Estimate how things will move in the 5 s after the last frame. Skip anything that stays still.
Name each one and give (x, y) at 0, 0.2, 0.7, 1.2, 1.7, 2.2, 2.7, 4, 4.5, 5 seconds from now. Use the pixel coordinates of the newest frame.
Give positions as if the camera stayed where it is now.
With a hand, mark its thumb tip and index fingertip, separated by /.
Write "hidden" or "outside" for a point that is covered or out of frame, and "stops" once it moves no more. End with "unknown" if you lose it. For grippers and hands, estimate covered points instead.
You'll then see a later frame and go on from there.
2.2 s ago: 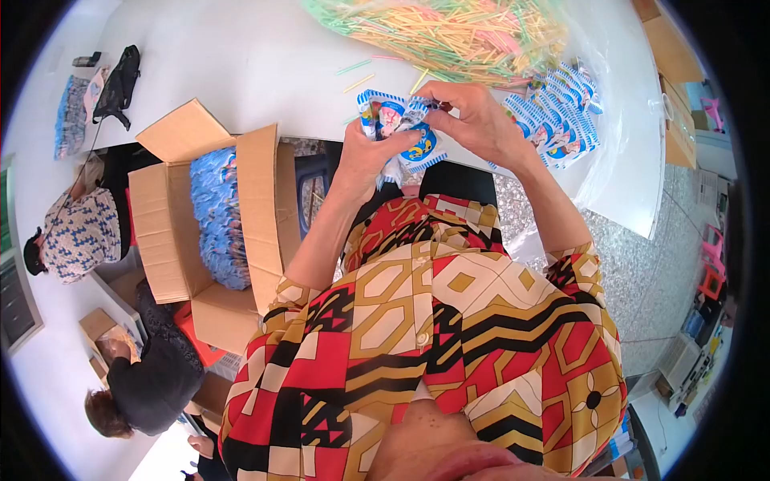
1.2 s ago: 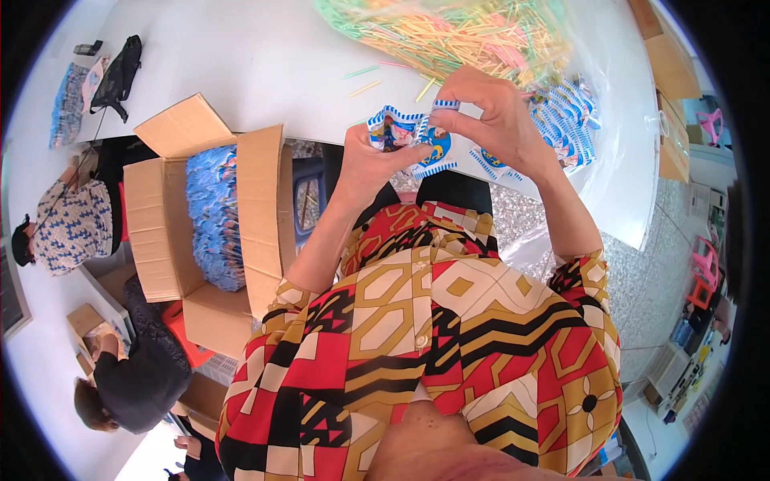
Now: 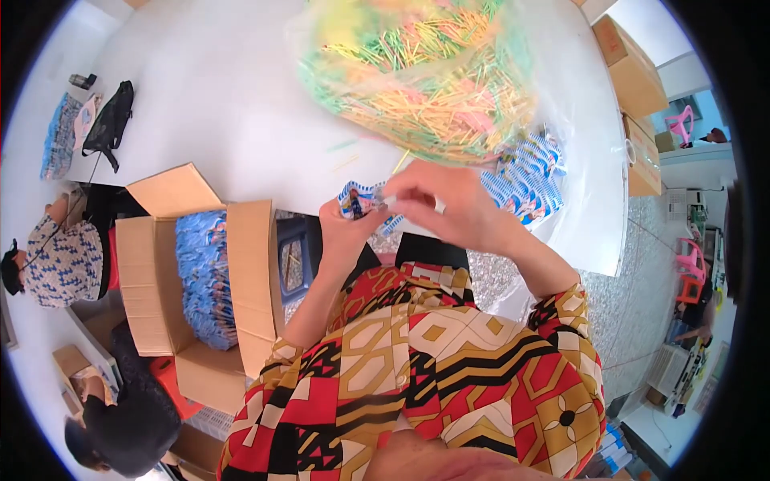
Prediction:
stack of blue and white pouches: (355, 203) (345, 201) (336, 199) (340, 198) (343, 199) (345, 199) (342, 196) (347, 200) (356, 200) (374, 199)
blue and white pouch: (386, 212) (380, 199) (371, 197) (374, 195) (378, 197) (380, 196) (378, 194) (386, 196) (392, 199) (401, 202)
bunch of colored candy straws: hidden hidden hidden hidden hidden hidden (410, 39) (420, 164) (430, 162) (433, 175)
left hand: (386, 206)/(379, 203) (375, 207)/(368, 194) (366, 202)/(359, 193) (372, 202)/(366, 189) (376, 205)/(369, 186) (377, 205)/(371, 189) (376, 203)/(369, 187) (383, 204)/(372, 191) (388, 205)/(378, 197) (395, 207)/(391, 200)
right hand: (397, 208)/(391, 195) (435, 69)/(432, 66) (427, 52)/(432, 41) (403, 57)/(425, 53) (401, 55)/(415, 42) (408, 54)/(419, 46) (407, 39)/(406, 15) (405, 160)/(407, 159) (418, 144)/(415, 145) (447, 123)/(421, 127)

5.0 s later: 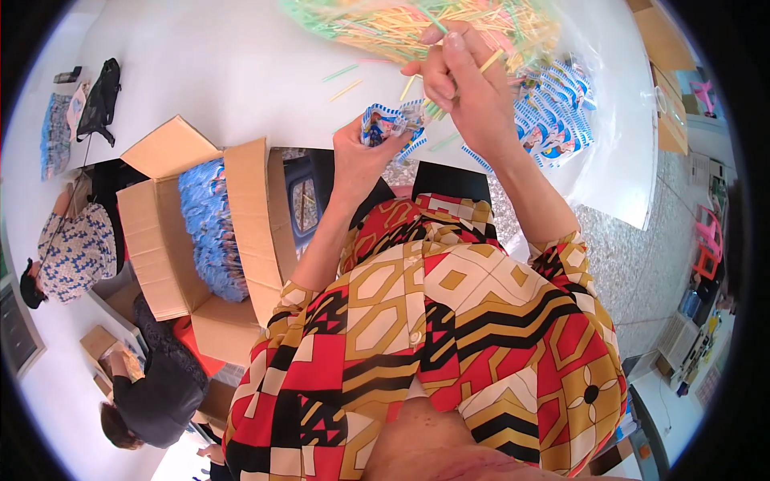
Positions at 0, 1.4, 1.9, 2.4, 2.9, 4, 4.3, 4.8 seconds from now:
stack of blue and white pouches: (379, 127) (390, 133) (384, 132) (360, 125) (372, 125) (294, 133) (296, 128) (304, 118)
blue and white pouch: (410, 129) (418, 139) (415, 136) (398, 124) (418, 126) (266, 68) stops
blue and white pouch: hidden hidden hidden hidden hidden hidden (304, 127) (341, 108)
bunch of colored candy straws: (443, 94) (437, 107) (433, 113) (405, 97) (425, 87) hidden hidden hidden
left hand: (404, 135)/(399, 127) (419, 142)/(413, 133) (413, 138)/(407, 129) (396, 128)/(388, 116) (404, 134)/(395, 116) (307, 119)/(302, 110) (314, 113)/(302, 104) (340, 114)/(325, 92)
right hand: (455, 33)/(423, 39) (432, 66)/(411, 84) (444, 50)/(417, 65) (425, 99)/(411, 81) (428, 111)/(428, 97) (280, 37)/(282, 32) (301, 90)/(308, 84) (337, 87)/(335, 84)

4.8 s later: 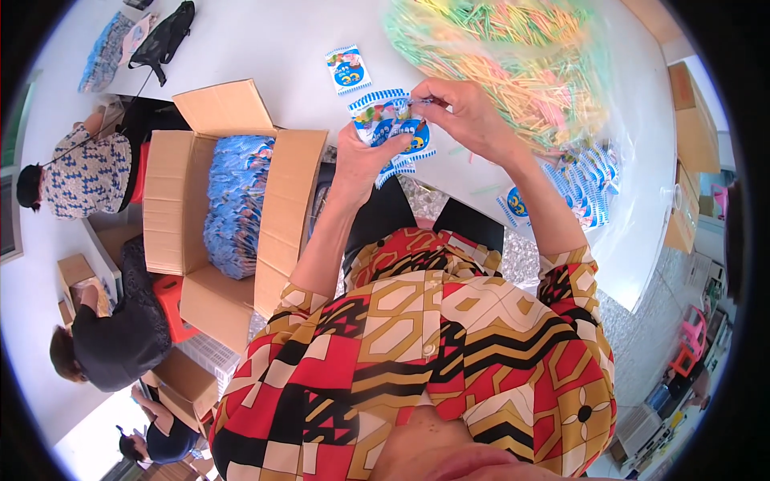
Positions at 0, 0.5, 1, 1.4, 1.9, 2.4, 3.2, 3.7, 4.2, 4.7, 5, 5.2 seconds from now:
stack of blue and white pouches: (375, 126) (372, 121) (384, 129) (379, 129) (377, 130) (377, 131) (377, 131) (380, 132) (368, 120) (377, 141) (378, 141) (388, 145)
blue and white pouch: (411, 130) (403, 127) (415, 137) (411, 138) (410, 138) (411, 139) (411, 144) (414, 148) (408, 130) (412, 150) (411, 151) (421, 154)
bunch of colored candy straws: hidden hidden hidden hidden hidden hidden hidden (526, 17) (496, 65) (456, 104) (452, 112) (458, 116)
left hand: (409, 135)/(401, 111) (413, 136)/(396, 116) (425, 148)/(412, 123) (421, 147)/(411, 124) (417, 150)/(407, 126) (419, 149)/(409, 126) (415, 150)/(405, 128) (417, 154)/(408, 129) (409, 141)/(397, 115) (417, 159)/(407, 133) (417, 159)/(408, 136) (424, 164)/(415, 141)
right hand: (415, 111)/(413, 107) (430, 138)/(425, 112) (446, 89)/(448, 84) (512, 25)/(519, 24) (494, 31)/(503, 18) (497, 28)/(500, 19) (498, 14)/(502, 1) (522, 5)/(517, 11) (481, 53)/(474, 66) (432, 103)/(436, 103) (434, 110)/(437, 103) (441, 104)/(440, 102)

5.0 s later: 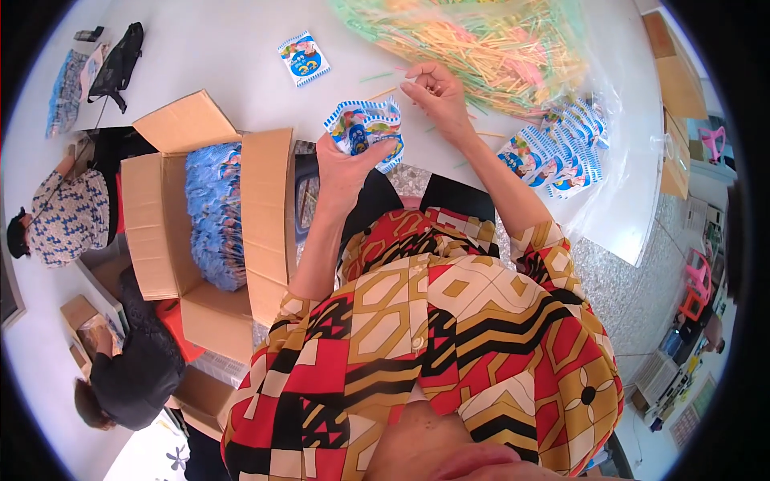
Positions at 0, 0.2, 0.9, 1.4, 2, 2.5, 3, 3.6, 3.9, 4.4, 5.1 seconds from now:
stack of blue and white pouches: (346, 130) (359, 132) (379, 135) (378, 135) (386, 143) (386, 139) (373, 135) (342, 145) (333, 139) (357, 133) (352, 122)
blue and white pouch: (384, 135) (395, 135) (410, 134) (409, 134) (414, 138) (416, 139) (413, 136) (341, 67) (325, 61) (316, 65) (316, 65)
blue and white pouch: hidden hidden hidden hidden hidden hidden hidden hidden hidden (368, 128) (399, 119)
bunch of colored candy straws: (423, 85) (430, 88) (434, 116) (442, 123) (434, 130) (425, 125) (409, 114) hidden hidden hidden hidden
left hand: (391, 141)/(378, 118) (400, 146)/(387, 123) (413, 150)/(402, 129) (411, 148)/(399, 127) (417, 152)/(404, 137) (423, 154)/(409, 130) (416, 151)/(403, 118) (363, 137)/(360, 126) (354, 132)/(348, 120) (380, 129)/(367, 111) (390, 133)/(371, 105)
right hand: (404, 85)/(405, 78) (410, 78)/(408, 76) (461, 31)/(431, 46) (452, 29)/(438, 51) (437, 51)/(409, 71) (421, 77)/(385, 75) (433, 117)/(425, 107) (351, 46)/(350, 40) (322, 39)/(325, 32) (365, 110)/(373, 105) (399, 100)/(401, 95)

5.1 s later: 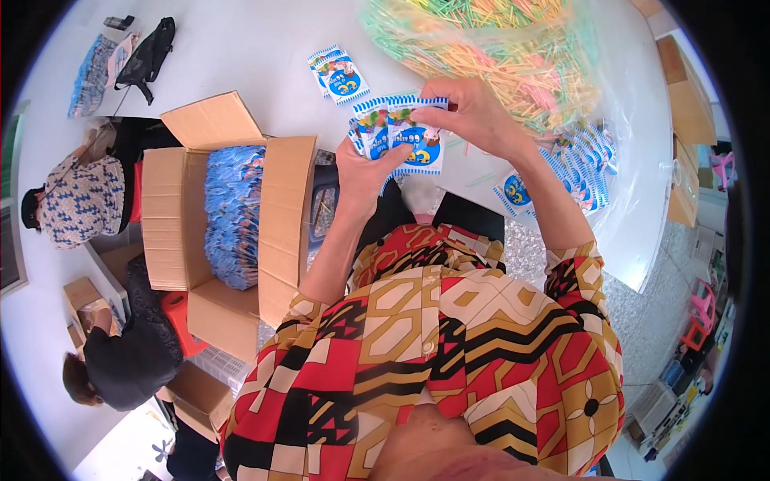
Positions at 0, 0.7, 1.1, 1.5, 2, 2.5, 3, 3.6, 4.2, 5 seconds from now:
stack of blue and white pouches: (374, 135) (377, 141) (381, 138) (370, 140) (388, 146) (381, 146) (379, 148) (362, 138) (359, 142) (370, 142)
blue and white pouch: (419, 136) (424, 140) (429, 139) (429, 140) (431, 132) (424, 138) (425, 143) (406, 128) (398, 132) (413, 135)
left hand: (409, 148)/(393, 121) (420, 158)/(408, 123) (421, 148)/(408, 120) (405, 152)/(396, 142) (419, 148)/(415, 127) (418, 147)/(412, 128) (414, 149)/(407, 141) (397, 140)/(375, 113) (391, 142)/(367, 115) (404, 145)/(386, 118)
right hand: (420, 117)/(421, 113) (428, 129)/(413, 103) (439, 122)/(438, 94) (445, 121)/(444, 110) (443, 121)/(441, 110) (448, 134)/(440, 105) (435, 152)/(434, 141) (475, 4)/(476, 1) outside outside

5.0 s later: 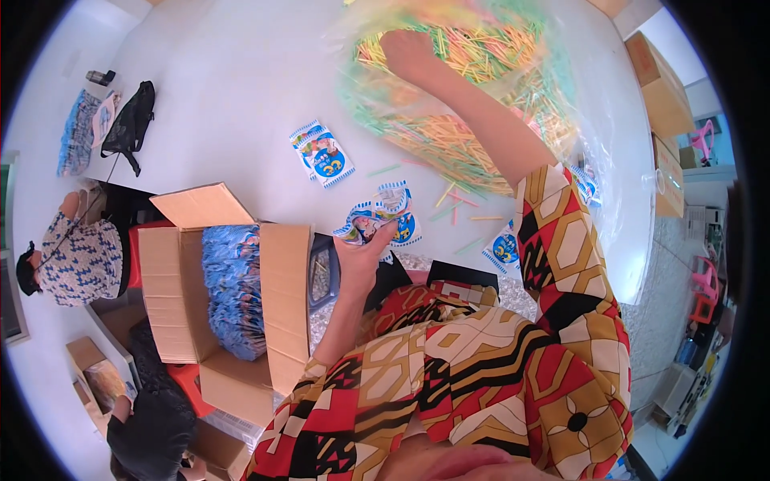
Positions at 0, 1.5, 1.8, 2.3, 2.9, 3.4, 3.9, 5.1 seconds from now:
stack of blue and white pouches: (360, 226) (371, 226) (375, 229) (359, 223) (355, 234) (366, 236) (383, 240) (386, 242)
blue and white pouch: (399, 214) (410, 216) (414, 220) (400, 211) (393, 222) (404, 226) (418, 239) (422, 244)
bunch of colored candy straws: hidden (439, 51) (450, 58) (445, 164) (422, 176) (442, 168) (436, 212) (422, 223)
left hand: (392, 226)/(372, 200) (402, 228)/(387, 201) (405, 231)/(388, 204) (391, 224)/(373, 197) (386, 235)/(367, 208) (396, 237)/(389, 220) (410, 246)/(406, 230) (416, 246)/(413, 234)
right hand: (390, 57)/(392, 53) (427, 52)/(424, 59) (430, 59)/(446, 72) (426, 152)/(421, 174) (400, 176)/(398, 177) (446, 127)/(429, 122) (428, 164)/(403, 169) (415, 221)/(393, 215)

